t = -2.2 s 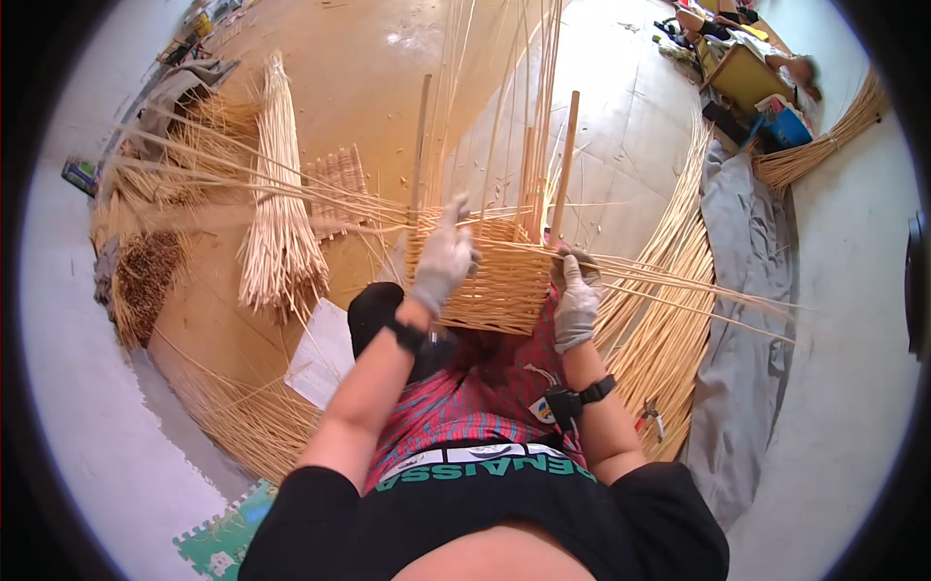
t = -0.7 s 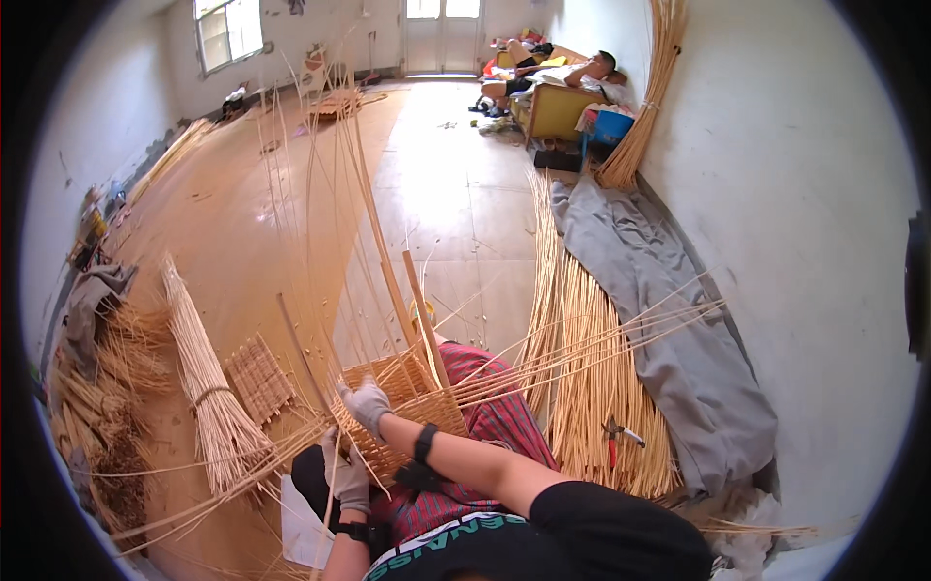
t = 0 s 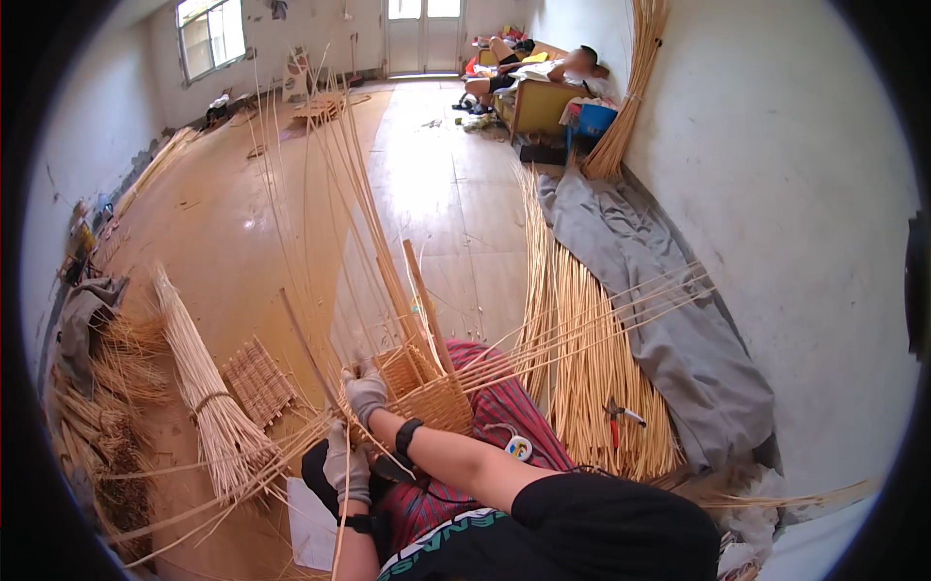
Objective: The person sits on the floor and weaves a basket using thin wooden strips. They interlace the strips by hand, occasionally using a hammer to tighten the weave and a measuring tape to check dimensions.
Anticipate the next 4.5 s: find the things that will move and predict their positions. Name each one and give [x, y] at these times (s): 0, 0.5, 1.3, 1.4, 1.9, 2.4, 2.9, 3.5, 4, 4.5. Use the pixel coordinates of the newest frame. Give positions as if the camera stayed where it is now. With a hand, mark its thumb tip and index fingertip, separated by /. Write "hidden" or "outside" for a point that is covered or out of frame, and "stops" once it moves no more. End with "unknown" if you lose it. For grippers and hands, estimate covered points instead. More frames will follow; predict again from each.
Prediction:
left hand: [357, 443]/[341, 425] [355, 440]/[341, 424] [365, 439]/[342, 427] [361, 439]/[342, 432] [366, 440]/[340, 430] [384, 400]/[382, 387] [386, 392]/[388, 392] [396, 391]/[393, 403] [431, 375]/[432, 380] [430, 380]/[431, 386]
right hand: [346, 366]/[352, 359] [312, 378]/[344, 336] [291, 340]/[282, 338] [271, 347]/[259, 343] [372, 390]/[367, 405] [415, 384]/[414, 378] [415, 392]/[407, 365] [450, 371]/[447, 364] [453, 329]/[452, 307] [425, 326]/[410, 287]

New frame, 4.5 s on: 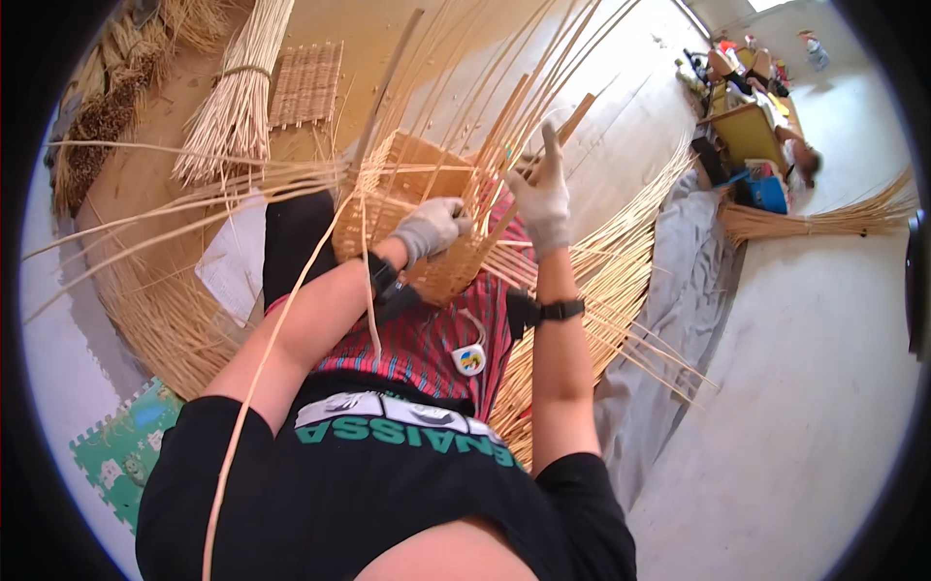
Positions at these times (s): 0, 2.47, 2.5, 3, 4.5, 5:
left hand: [470, 222]/[464, 227] [347, 191]/[373, 165] [348, 193]/[376, 172] [363, 195]/[368, 174] [436, 198]/[428, 206] [440, 209]/[427, 211]
right hand: [520, 176]/[548, 132] [320, 255]/[336, 255] [327, 260]/[342, 258] [417, 116]/[424, 80] [480, 208]/[494, 196] [478, 254]/[503, 226]

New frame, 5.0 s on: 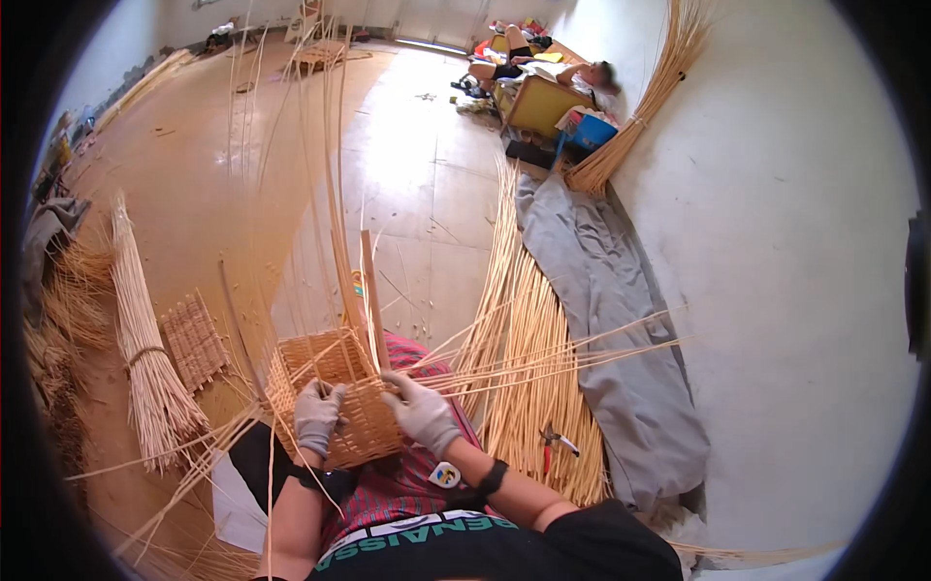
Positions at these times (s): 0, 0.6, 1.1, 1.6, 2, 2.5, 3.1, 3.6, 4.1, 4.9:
woven wicker basket with upright stakes: [337, 399] [327, 409] [322, 403] [333, 400] [328, 401] [318, 411] [325, 398] [333, 402] [313, 402] [320, 408]
left hand: [341, 387]/[334, 395] [266, 417]/[248, 399] [318, 434]/[304, 393] [319, 426]/[311, 382] [365, 401]/[369, 366] [377, 391]/[365, 370] [387, 347]/[380, 332] [276, 420]/[261, 405] [286, 401]/[274, 380] [288, 409]/[275, 404]
right hand: [387, 401]/[389, 368] [287, 477]/[269, 460] [343, 371]/[334, 370] [311, 307]/[307, 272] [368, 310]/[369, 278] [353, 394]/[352, 368] [387, 367]/[399, 354] [262, 474]/[246, 458] [320, 373]/[316, 360] [363, 397]/[359, 392]

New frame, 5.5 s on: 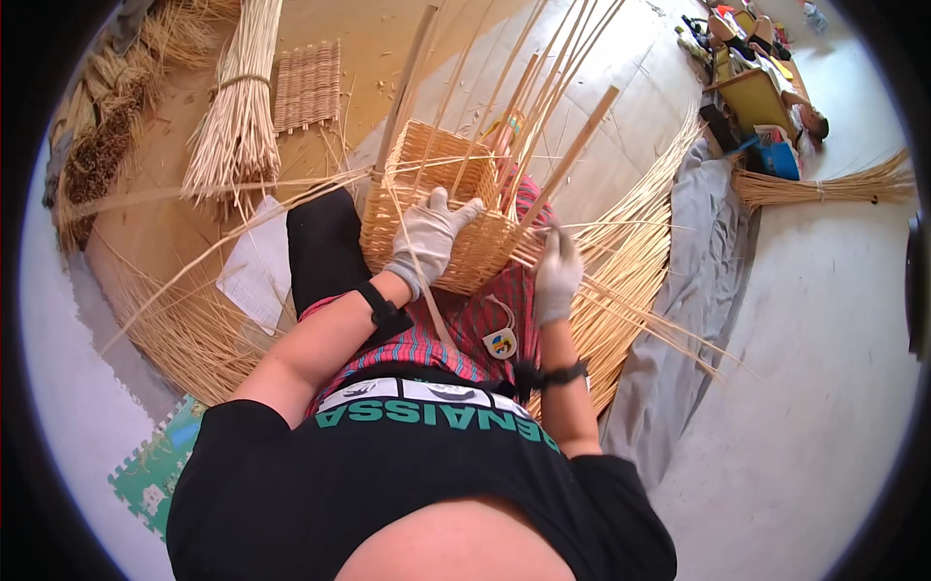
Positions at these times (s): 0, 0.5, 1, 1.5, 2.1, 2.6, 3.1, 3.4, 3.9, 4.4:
left hand: [441, 227]/[472, 202] [376, 211]/[373, 174] [369, 209]/[365, 175] [382, 209]/[366, 180] [425, 194]/[440, 168] [452, 189]/[480, 161] [450, 215]/[454, 201] [371, 171]/[360, 166] [367, 182]/[367, 157] [390, 180]/[392, 167]
right hand: [548, 232]/[554, 213] [420, 109]/[448, 144] [427, 99]/[419, 111] [421, 101]/[442, 83] [492, 202]/[484, 195] [556, 226]/[559, 219] [548, 229]/[575, 201] [396, 241]/[387, 214] [344, 242]/[338, 221] [433, 111]/[458, 67]

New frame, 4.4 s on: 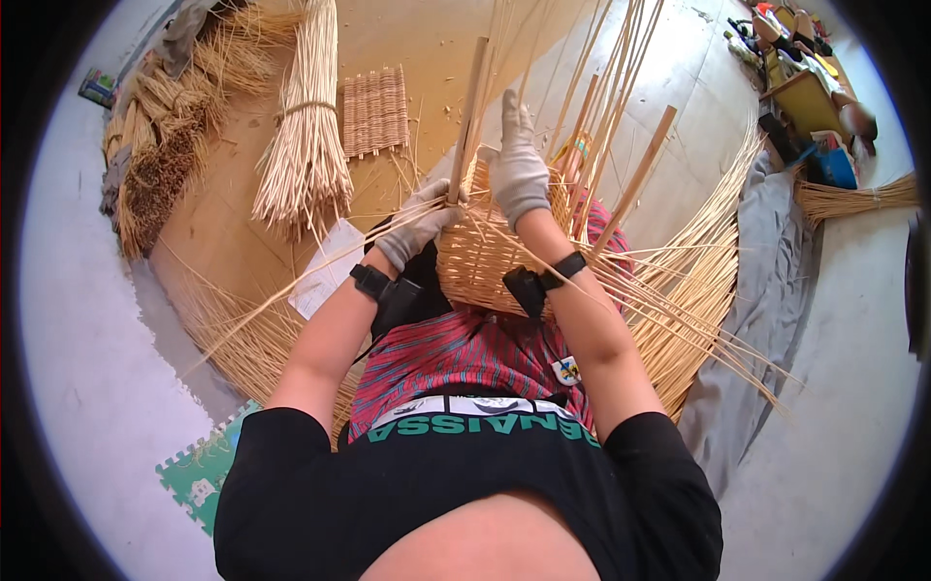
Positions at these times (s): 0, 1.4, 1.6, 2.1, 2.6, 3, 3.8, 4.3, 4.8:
left hand: [463, 213]/[465, 200] [453, 230]/[435, 208] [499, 261]/[507, 205] [544, 260]/[565, 228] [460, 220]/[437, 198] [467, 220]/[461, 183] [527, 247]/[528, 207] [520, 245]/[527, 223] [457, 224]/[452, 198]
right hand: [502, 145]/[523, 101] [523, 235]/[516, 226] [543, 195]/[549, 174] [608, 242]/[612, 224] [475, 269]/[468, 247] [529, 233]/[517, 230] [595, 212]/[598, 201] [606, 274]/[609, 254] [493, 136]/[511, 146]

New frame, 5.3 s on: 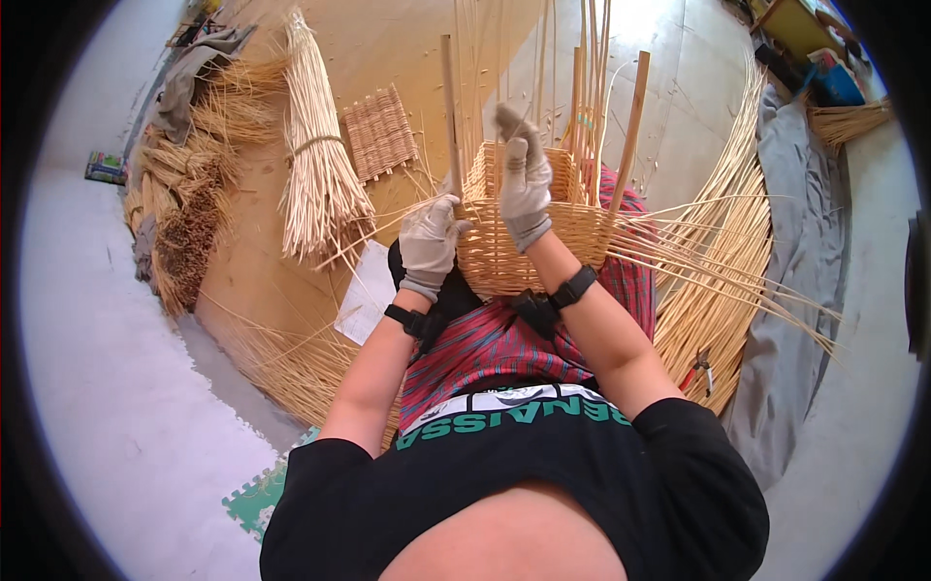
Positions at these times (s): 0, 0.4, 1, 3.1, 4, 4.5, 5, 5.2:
small white tape measure: [608, 346] [608, 346] [608, 346] [608, 346] [601, 275] [680, 68] [690, 72] [675, 103]
left hand: [467, 226]/[455, 201] [461, 224]/[445, 211] [491, 235]/[518, 192] [439, 176]/[444, 171] [583, 267]/[580, 260] [417, 27]/[419, 23] [436, 41]/[432, 28] [480, 148]/[475, 135]
right hand: [506, 141]/[501, 110] [564, 174]/[542, 175] [568, 156]/[561, 121] [585, 268]/[574, 254] [604, 287]/[602, 230] [658, 63]/[680, 68] [674, 69]/[693, 71] [663, 98]/[667, 108]

